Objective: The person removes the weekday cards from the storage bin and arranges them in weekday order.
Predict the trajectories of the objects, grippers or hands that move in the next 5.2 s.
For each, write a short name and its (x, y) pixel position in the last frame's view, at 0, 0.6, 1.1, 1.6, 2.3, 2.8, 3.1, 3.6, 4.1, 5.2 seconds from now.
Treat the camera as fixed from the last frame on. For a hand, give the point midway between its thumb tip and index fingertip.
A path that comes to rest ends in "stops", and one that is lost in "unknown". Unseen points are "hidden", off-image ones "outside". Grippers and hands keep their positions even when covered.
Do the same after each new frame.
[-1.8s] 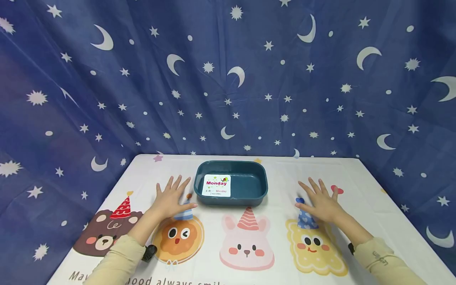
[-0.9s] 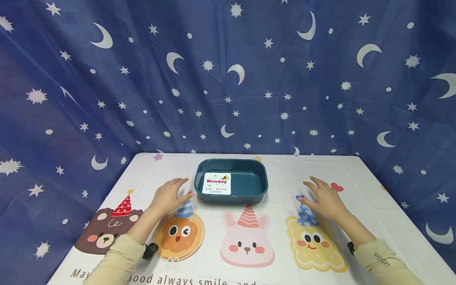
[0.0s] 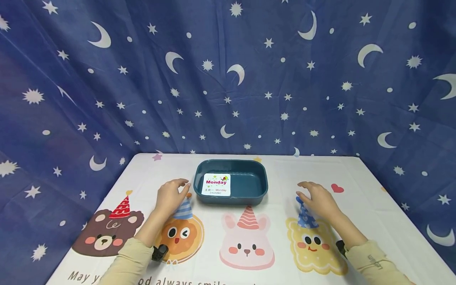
left hand: (188, 183) (191, 179) (193, 175) (195, 173) (195, 177) stops
right hand: (297, 189) (276, 187) (258, 187) (240, 184) (234, 182) (232, 181) (231, 180) (227, 180) stops

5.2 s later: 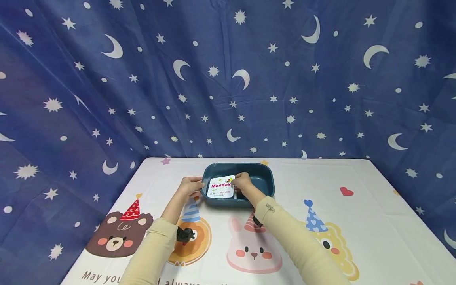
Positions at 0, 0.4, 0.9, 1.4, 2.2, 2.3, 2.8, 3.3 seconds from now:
white Monday card: (221, 187) (222, 187) (223, 184) (230, 183) (240, 177) (243, 176) (258, 179) (281, 180)
right hand: (232, 181) (233, 182) (235, 182) (240, 180) (251, 175) (253, 174) (272, 177) (293, 180)

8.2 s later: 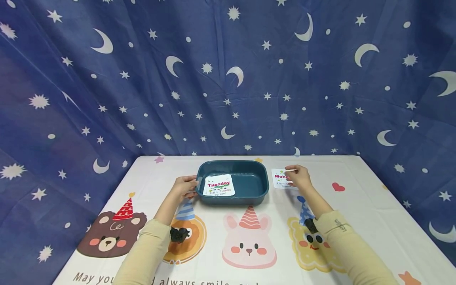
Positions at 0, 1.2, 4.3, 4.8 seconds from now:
right hand: (285, 170) (256, 167) unknown

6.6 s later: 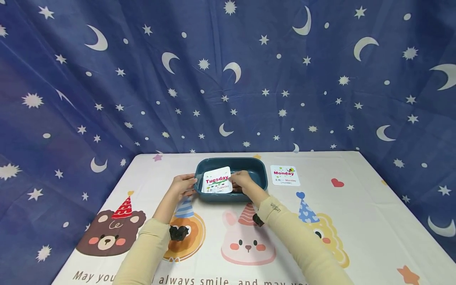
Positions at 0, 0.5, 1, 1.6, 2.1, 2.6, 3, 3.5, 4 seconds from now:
white Tuesday card: (217, 180) (222, 174) (231, 169) (242, 173) (263, 180) (281, 180) (296, 183) (311, 183) (316, 177)
right hand: (228, 179) (233, 174) (242, 167) (255, 171) (274, 175) (292, 179) (307, 182) (322, 184) (325, 177)

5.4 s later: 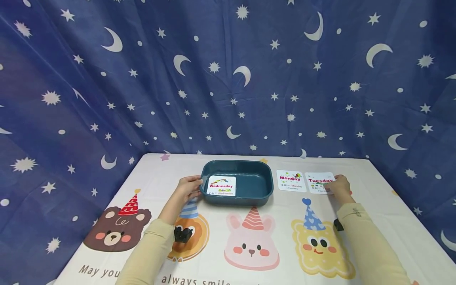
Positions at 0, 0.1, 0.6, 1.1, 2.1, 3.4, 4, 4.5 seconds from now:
right hand: (330, 183) (330, 184) (330, 186) (336, 185) (311, 172) (267, 168) (248, 173) (240, 177)

